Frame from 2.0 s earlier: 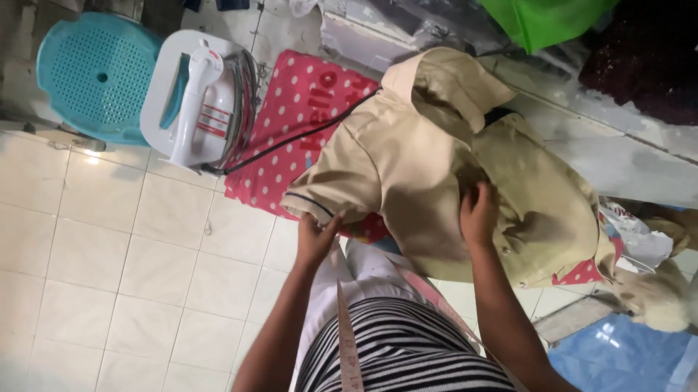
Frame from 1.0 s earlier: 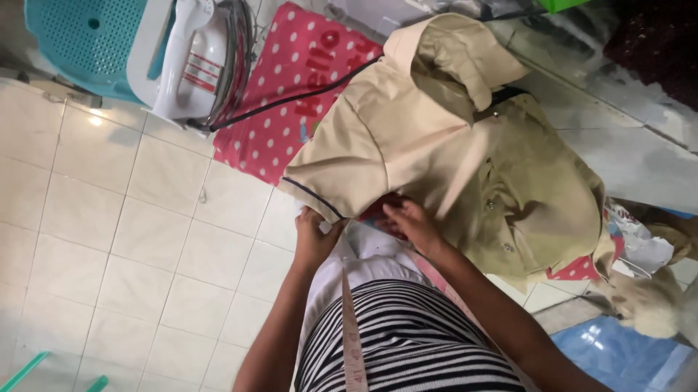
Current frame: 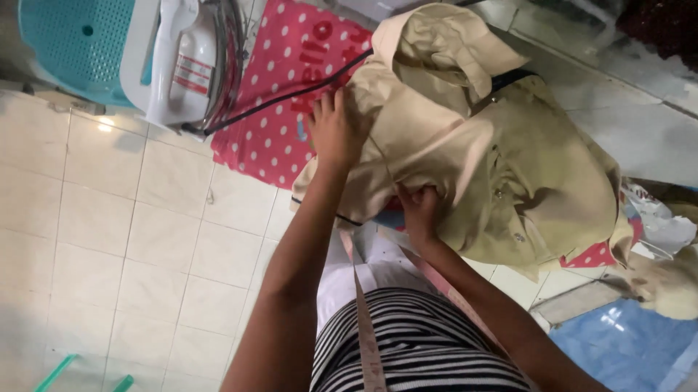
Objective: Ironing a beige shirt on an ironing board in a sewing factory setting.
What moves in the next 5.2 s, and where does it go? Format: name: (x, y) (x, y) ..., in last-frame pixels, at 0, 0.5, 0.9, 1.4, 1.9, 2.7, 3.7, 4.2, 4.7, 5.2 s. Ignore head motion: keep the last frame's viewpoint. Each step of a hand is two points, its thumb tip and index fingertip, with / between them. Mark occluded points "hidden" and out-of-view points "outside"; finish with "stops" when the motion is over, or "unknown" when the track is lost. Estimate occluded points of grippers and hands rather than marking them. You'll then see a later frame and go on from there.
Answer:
beige short-sleeved shirt: (469, 147) (475, 147) (477, 159) (490, 153) (466, 158) (490, 147) (469, 158) (484, 166) (477, 135) (477, 158)
left hand: (367, 121)/(341, 91) (340, 88)/(336, 58) (352, 94)/(340, 35) (367, 34)/(362, 26) (370, 83)/(342, 44) (336, 94)/(326, 103) (319, 156)/(310, 141) (359, 186)/(366, 169) (361, 165)/(367, 174) (321, 164)/(317, 177)
right hand: (399, 184)/(412, 197) (389, 204)/(392, 209) (503, 256)/(547, 264) outside (542, 238)/(544, 257) (648, 230)/(649, 232) (498, 168)/(511, 157) (557, 149)/(550, 147) (478, 45)/(490, 28) (352, 76)/(382, 35)

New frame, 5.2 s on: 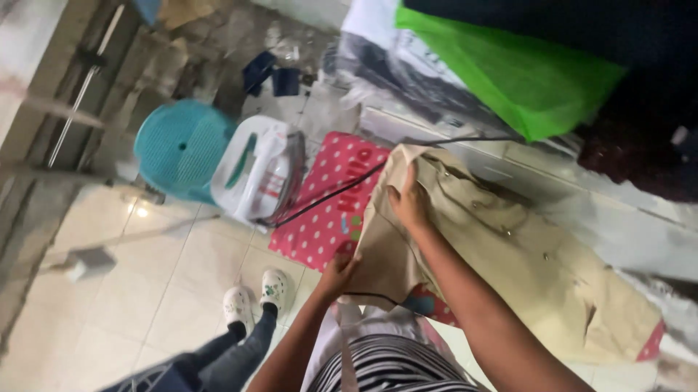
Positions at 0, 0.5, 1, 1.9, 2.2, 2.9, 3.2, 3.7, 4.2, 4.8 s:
left hand: (363, 257)/(358, 268) (341, 269)/(338, 263) (374, 191)/(365, 197) (333, 271)/(336, 265) (330, 282)/(335, 272) (377, 301)/(390, 303) (380, 302)/(382, 304) (380, 297)/(386, 293) (374, 302)/(378, 295) (406, 310)/(403, 300)
right hand: (388, 189)/(412, 163) (396, 199)/(421, 170) (417, 275)/(422, 272) (373, 287)/(388, 282) (384, 305)/(389, 295) (395, 299)/(401, 287) (398, 302)/(404, 294) (402, 298)/(408, 294) (437, 267)/(440, 275) (424, 270)/(441, 274)

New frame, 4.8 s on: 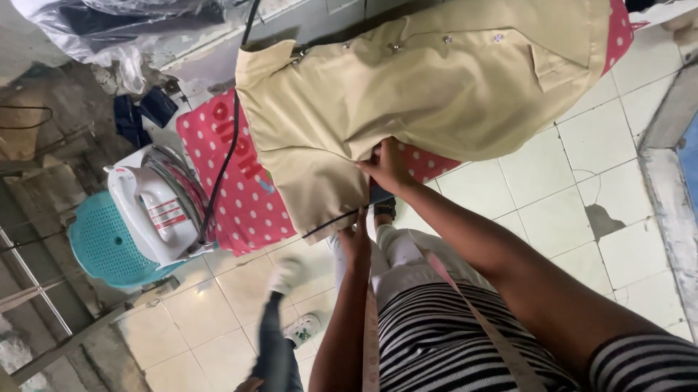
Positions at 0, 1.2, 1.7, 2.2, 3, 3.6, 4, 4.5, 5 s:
white corded iron: (164, 205) (164, 205) (164, 205) (164, 205) (162, 200) (161, 207) (227, 206) (230, 193) (236, 197)
left hand: (365, 210)/(359, 203) (293, 219)/(299, 230) (253, 135)/(249, 134) (277, 186)/(261, 199) (136, 196)/(131, 203) (148, 207)/(130, 202) (212, 203)/(193, 199) (226, 197)/(202, 186) (226, 201)/(207, 191)
right hand: (357, 162)/(375, 151) (349, 201)/(336, 176) (338, 197)/(325, 170) (333, 197)/(322, 170) (332, 198)/(318, 172) (333, 199)/(318, 173) (334, 199)/(320, 172) (336, 201)/(321, 174) (218, 153)/(177, 154)

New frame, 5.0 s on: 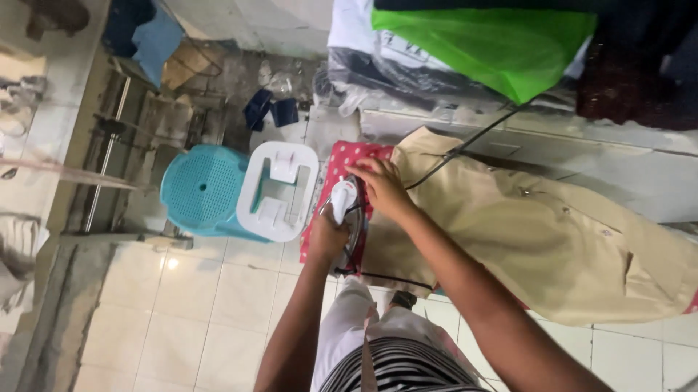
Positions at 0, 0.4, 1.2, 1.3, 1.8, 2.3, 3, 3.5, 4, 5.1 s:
white corded iron: (346, 220) (341, 220) (342, 220) (342, 219) (336, 228) (388, 271) (385, 262) (379, 251) (346, 240) (386, 273)
left hand: (346, 220)/(333, 203) (346, 222)/(338, 213) (347, 222)/(335, 204) (347, 221)/(335, 204) (343, 222)/(342, 227) (394, 273)/(388, 272) (390, 267)/(381, 262) (381, 254)/(372, 247) (341, 239)/(335, 235) (395, 285)/(383, 276)
right hand: (367, 185)/(345, 169) (365, 185)/(343, 176) (371, 194)/(346, 172) (370, 196)/(347, 171) (428, 270)/(425, 258) (419, 277)/(422, 253) (420, 276)/(423, 251) (422, 280)/(422, 253) (421, 276)/(422, 253) (476, 307)/(473, 293)

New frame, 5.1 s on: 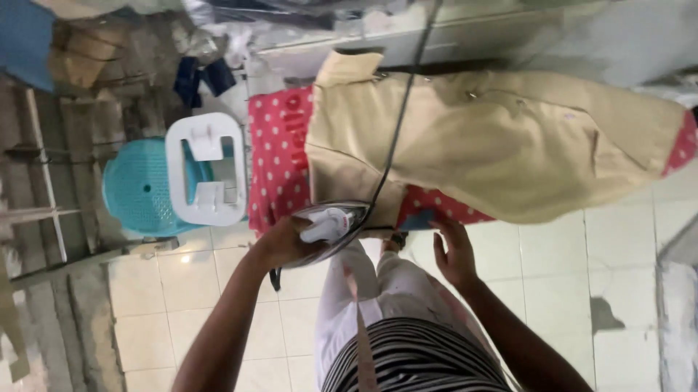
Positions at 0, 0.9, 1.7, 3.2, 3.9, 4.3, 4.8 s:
white corded iron: (318, 232) (360, 199) (290, 190) (368, 224) (405, 206) (357, 219) (401, 219)
left hand: (329, 242)/(319, 235) (378, 220)/(368, 194) (298, 196)/(282, 197) (369, 239)/(350, 239) (412, 216)/(391, 214) (361, 246)/(345, 223) (413, 244)/(400, 221)
right hand: (435, 233)/(428, 220) (413, 269)/(411, 260) (407, 190)/(416, 188) (412, 222)/(420, 219) (450, 248)/(455, 241) (453, 260)/(457, 254) (455, 251)/(457, 247)

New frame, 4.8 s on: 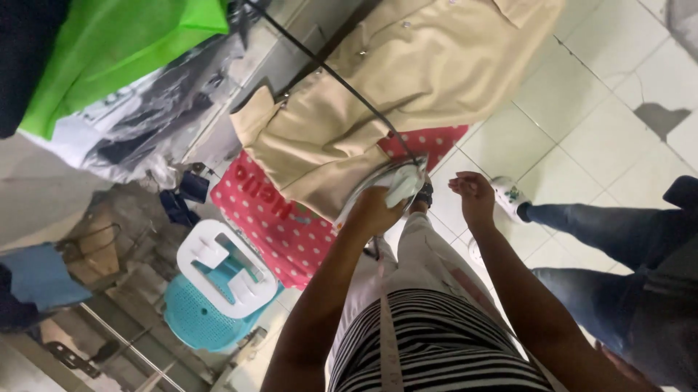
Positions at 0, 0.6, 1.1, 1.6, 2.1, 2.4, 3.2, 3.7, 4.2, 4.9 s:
white corded iron: (387, 194) (371, 206) (364, 188) (350, 189) (336, 196) (369, 180) (312, 229) (230, 287) (226, 273) (221, 271)
left hand: (410, 206)/(389, 194) (398, 216)/(377, 206) (374, 189)/(357, 186) (363, 196)/(347, 199) (350, 199)/(330, 198) (381, 182)/(362, 178) (322, 234)/(316, 238) (229, 280)/(226, 291) (193, 270)/(213, 279) (195, 264)/(218, 277)
right hand: (459, 180)/(458, 175) (454, 187)/(452, 182) (460, 197)/(460, 191) (380, 203)/(398, 172) (377, 204)/(397, 172) (386, 211)/(409, 182) (394, 217)/(403, 193) (328, 209)/(324, 179) (329, 209)/(325, 179) (333, 206)/(332, 177)

